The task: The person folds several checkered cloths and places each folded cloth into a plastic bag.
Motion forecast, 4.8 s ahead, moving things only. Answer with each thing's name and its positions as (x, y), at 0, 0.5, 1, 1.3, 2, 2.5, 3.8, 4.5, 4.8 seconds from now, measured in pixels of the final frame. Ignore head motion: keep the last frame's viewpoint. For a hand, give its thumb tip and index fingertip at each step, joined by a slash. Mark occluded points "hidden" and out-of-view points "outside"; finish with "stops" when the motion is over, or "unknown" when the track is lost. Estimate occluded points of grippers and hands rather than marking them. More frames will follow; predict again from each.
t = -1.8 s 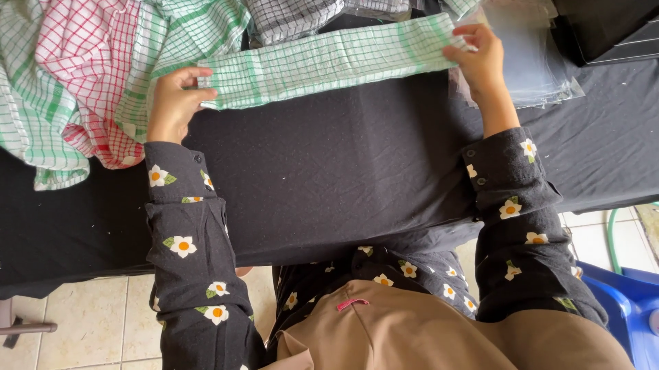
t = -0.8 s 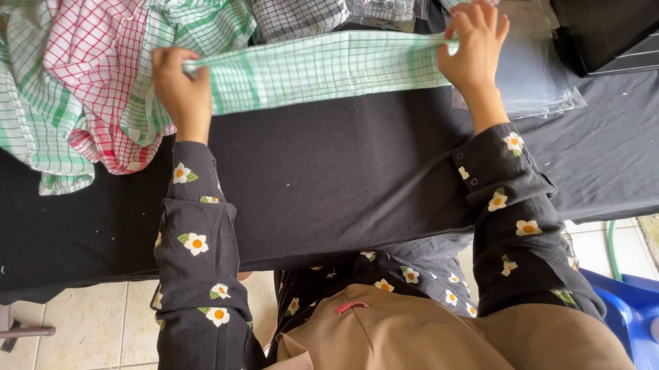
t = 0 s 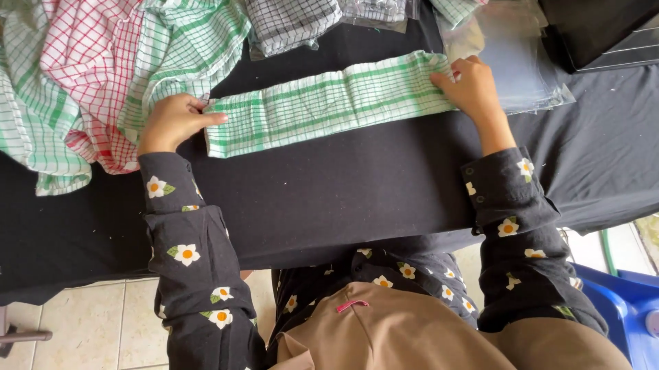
green checkered cloth: (329, 103) (313, 99) (354, 91) (354, 90) (357, 93) (362, 93) (341, 99) (358, 113) (358, 115)
left hand: (230, 117)/(211, 113) (189, 101)/(181, 82) (333, 114)/(313, 54) (320, 119)/(320, 72) (295, 137)/(308, 89) (293, 99)/(287, 61) (355, 138)/(358, 101) (332, 110)/(335, 93) (315, 98)/(309, 121)
right hand: (432, 75)/(448, 78) (443, 60)/(463, 61) (327, 85)/(331, 66) (351, 83)/(358, 72) (360, 87)/(349, 70) (306, 141)/(320, 74) (347, 89)/(358, 40) (476, 46)/(478, 40) (481, 49)/(493, 51)

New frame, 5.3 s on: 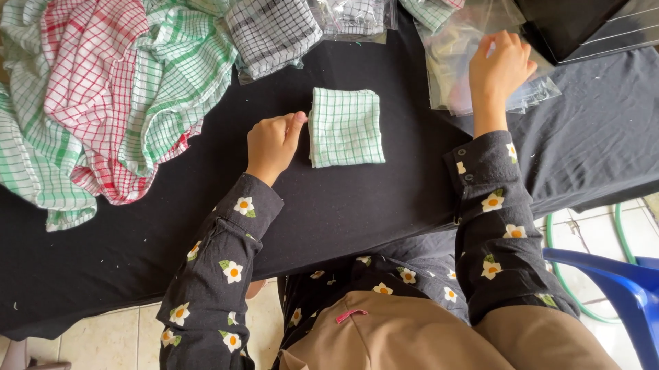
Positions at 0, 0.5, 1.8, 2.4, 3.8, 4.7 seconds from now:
green checkered cloth: (347, 127) (347, 127) (350, 131) (360, 145) (329, 106) (318, 131)
clear plastic bag: (479, 62) (354, 107) (284, 101) (266, 110) (242, 94) (266, 86)
left hand: (300, 114)/(292, 142) (296, 116)/(274, 69) (252, 104)/(258, 103) (256, 103)/(259, 96) (243, 87)/(254, 73) (269, 99)/(246, 57)
right hand: (490, 39)/(488, 44) (382, 88)/(385, 99) (357, 115)/(370, 119) (353, 140)/(338, 117) (353, 83)/(337, 82) (330, 112)/(324, 85)

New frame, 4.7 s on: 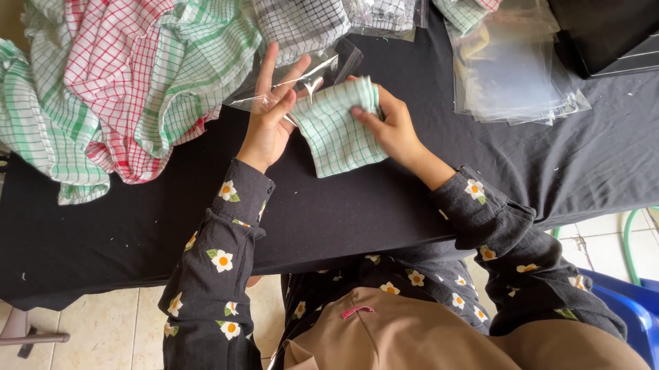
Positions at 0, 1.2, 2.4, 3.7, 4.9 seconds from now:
green checkered cloth: (340, 127) (349, 134) (330, 97) (320, 96) (323, 85)
clear plastic bag: (297, 77) (302, 68) (299, 84) (314, 90) (325, 87)
left hand: (294, 91)/(273, 45) (318, 111)/(313, 68) (292, 86)/(278, 45) (299, 92)/(296, 62) (292, 86)/(304, 65)
right hand: (353, 108)/(350, 81) (369, 77)/(339, 96) (356, 107)/(341, 93) (377, 86)/(333, 100) (374, 97)/(340, 89)

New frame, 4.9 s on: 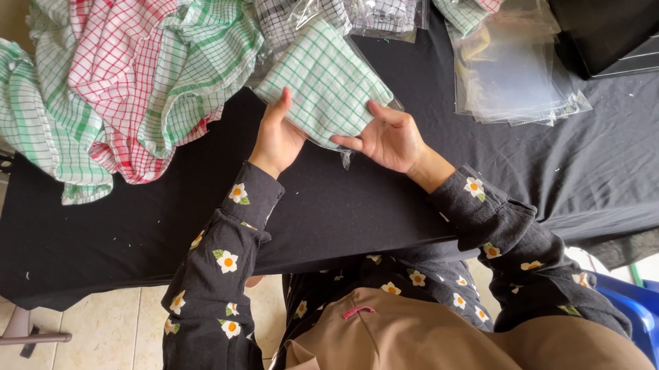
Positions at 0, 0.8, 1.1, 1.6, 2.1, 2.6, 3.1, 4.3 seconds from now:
green checkered cloth: (323, 86) (290, 67) (353, 94) (396, 27) hidden hidden hidden hidden
clear plastic bag: (325, 88) (312, 81) (355, 109) (388, 45) hidden hidden hidden hidden
green checkered cloth: (201, 68) (201, 68) (201, 68) (201, 68) (201, 68) (205, 64) (223, 60) (335, 125)
left hand: (292, 87)/(304, 67) (264, 78)/(294, 71) (332, 124)/(338, 107) (325, 118)/(333, 107) (291, 98)/(297, 87) (180, 98)/(169, 96) (266, 84)/(264, 81) (287, 45)/(286, 53)
right hand: (373, 99)/(340, 91) (427, 56)/(404, 64) (375, 95)/(371, 87) (443, 16)/(450, 14) unknown

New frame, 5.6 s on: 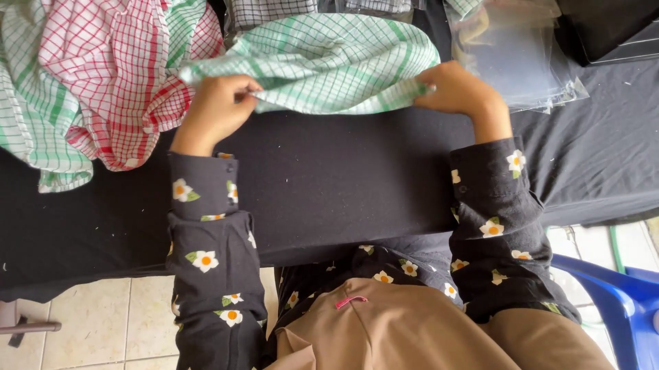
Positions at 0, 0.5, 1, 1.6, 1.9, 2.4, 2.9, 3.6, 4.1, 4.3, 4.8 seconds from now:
green checkered cloth: (324, 64) (323, 116) (324, 150) (326, 101) (328, 98) (328, 74) (324, 73) (319, 84) (324, 97) stops
left hand: (255, 101)/(265, 95) (222, 166)/(246, 155) (231, 138)/(246, 137) (258, 131)/(261, 121) (274, 181)/(284, 170) (201, 75)/(199, 64) (194, 55)/(206, 62) (178, 71)/(178, 91) (214, 149)/(188, 92) (208, 109)/(180, 80) (214, 111)/(203, 89)
right hand: (423, 101)/(425, 105) (440, 98)/(438, 106) (353, 103)/(361, 100) (413, 84)/(421, 72) (424, 103)/(434, 95) (458, 26)/outside (449, 95)/(452, 52) (443, 73)/(445, 40) (457, 118)/(436, 71) (441, 98)/(433, 71) (421, 64)/(416, 39)

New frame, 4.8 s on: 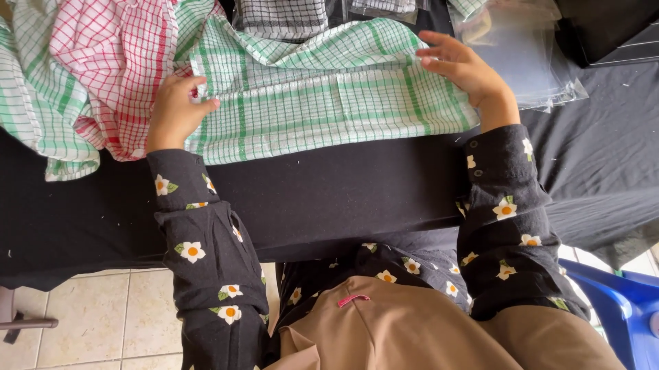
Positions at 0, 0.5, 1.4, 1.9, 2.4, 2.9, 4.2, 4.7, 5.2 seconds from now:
green checkered cloth: (327, 96) (325, 95) (324, 99) (324, 96) (327, 103) (324, 103) (329, 111) (330, 102) (328, 97)
left hand: (218, 105)/(208, 83) (220, 104)/(203, 78) (218, 69)/(202, 57) (199, 75)/(195, 78) (211, 100)/(192, 84) (215, 122)/(203, 88) (207, 122)/(198, 94) (207, 95)/(207, 88) (216, 83)/(213, 62)
right hand: (423, 62)/(418, 38) (432, 75)/(429, 59) (410, 50)/(414, 45) (446, 46)/(451, 30) (424, 51)/(431, 43) (419, 77)/(439, 69) (454, 103)/(465, 90) (446, 67)/(466, 64) (401, 64)/(411, 39)

